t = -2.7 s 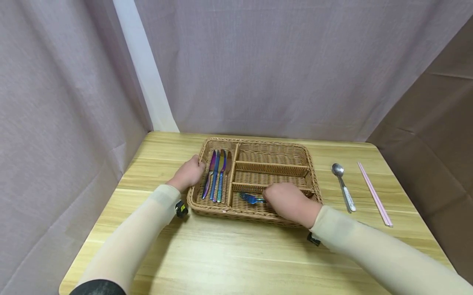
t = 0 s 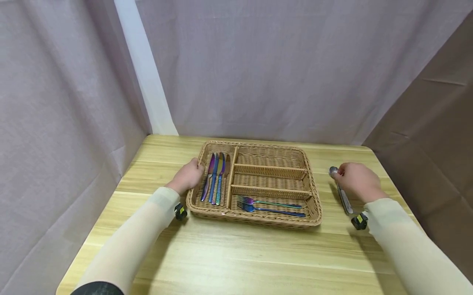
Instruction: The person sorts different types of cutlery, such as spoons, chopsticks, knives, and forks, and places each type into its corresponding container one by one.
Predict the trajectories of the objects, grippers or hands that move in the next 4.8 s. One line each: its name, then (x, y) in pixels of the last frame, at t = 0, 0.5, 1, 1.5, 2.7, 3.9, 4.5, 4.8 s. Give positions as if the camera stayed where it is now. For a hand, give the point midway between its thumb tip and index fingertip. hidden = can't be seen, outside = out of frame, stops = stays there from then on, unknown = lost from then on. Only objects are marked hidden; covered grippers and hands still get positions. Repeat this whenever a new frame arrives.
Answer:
white-handled spoon: (344, 193) (344, 193) (344, 193) (342, 190) (341, 190) (339, 188) (328, 171) (319, 162)
right hand: (343, 177) (358, 185) (352, 187) (349, 187) (347, 191) (344, 183) (336, 169) (326, 163)

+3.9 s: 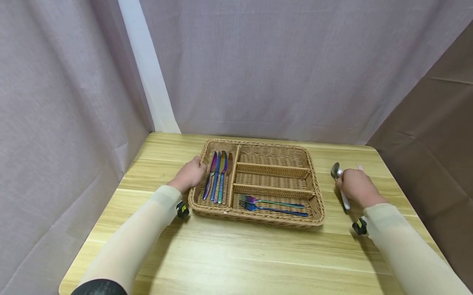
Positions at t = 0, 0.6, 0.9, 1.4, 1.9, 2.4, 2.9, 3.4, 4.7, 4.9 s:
white-handled spoon: (342, 188) (332, 170) (323, 162) (299, 158) (286, 168) (278, 176) (276, 179) (275, 181) (275, 185) (276, 186)
right hand: (348, 183) (340, 169) (330, 162) (309, 160) (294, 170) (286, 176) (283, 178) stops

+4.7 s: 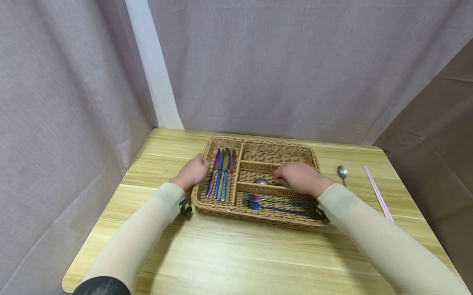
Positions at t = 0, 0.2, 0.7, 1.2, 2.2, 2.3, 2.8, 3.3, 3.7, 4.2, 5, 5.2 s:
all-metal silver spoon: (345, 184) (345, 184) (345, 184) (345, 184) (345, 184) (345, 184) (352, 192) (353, 193) (351, 191) (348, 183) (326, 164) (318, 163)
right hand: (286, 182) (288, 181) (310, 167) (330, 167) (354, 184) (354, 184) (353, 186) (355, 187) (352, 184) (346, 174) (324, 159) (317, 157)

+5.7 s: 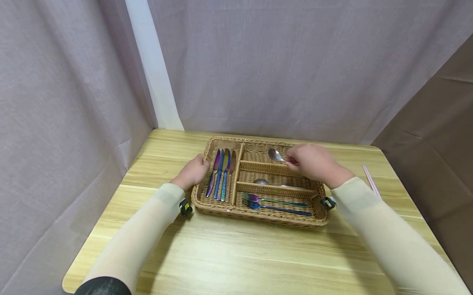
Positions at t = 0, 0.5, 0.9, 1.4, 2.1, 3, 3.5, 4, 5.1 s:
all-metal silver spoon: (294, 165) (287, 173) (283, 180) stops
right hand: (299, 164) (293, 171) (287, 176) (286, 178) (284, 181) (287, 180) (302, 176) (311, 173) (365, 175)

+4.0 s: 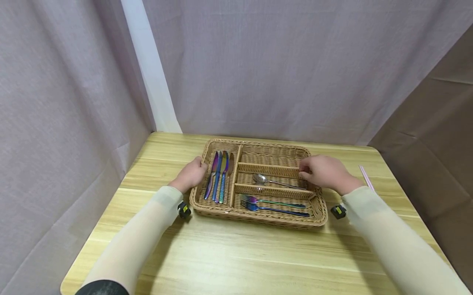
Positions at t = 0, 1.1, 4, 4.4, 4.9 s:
pink chopstick: (367, 181) hidden (368, 190) (355, 175) (334, 159)
right hand: (308, 174) (362, 175) (377, 189) (362, 175) (342, 158)

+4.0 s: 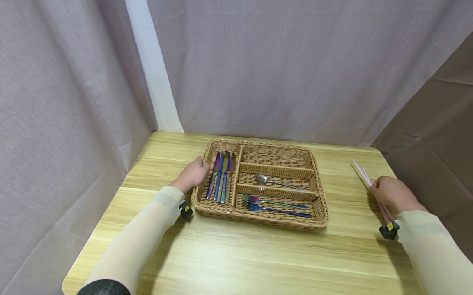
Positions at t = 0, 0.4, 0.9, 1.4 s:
pink chopstick: (372, 191) (358, 175) (338, 159) hidden
right hand: (380, 190) (365, 176) (345, 159) unknown

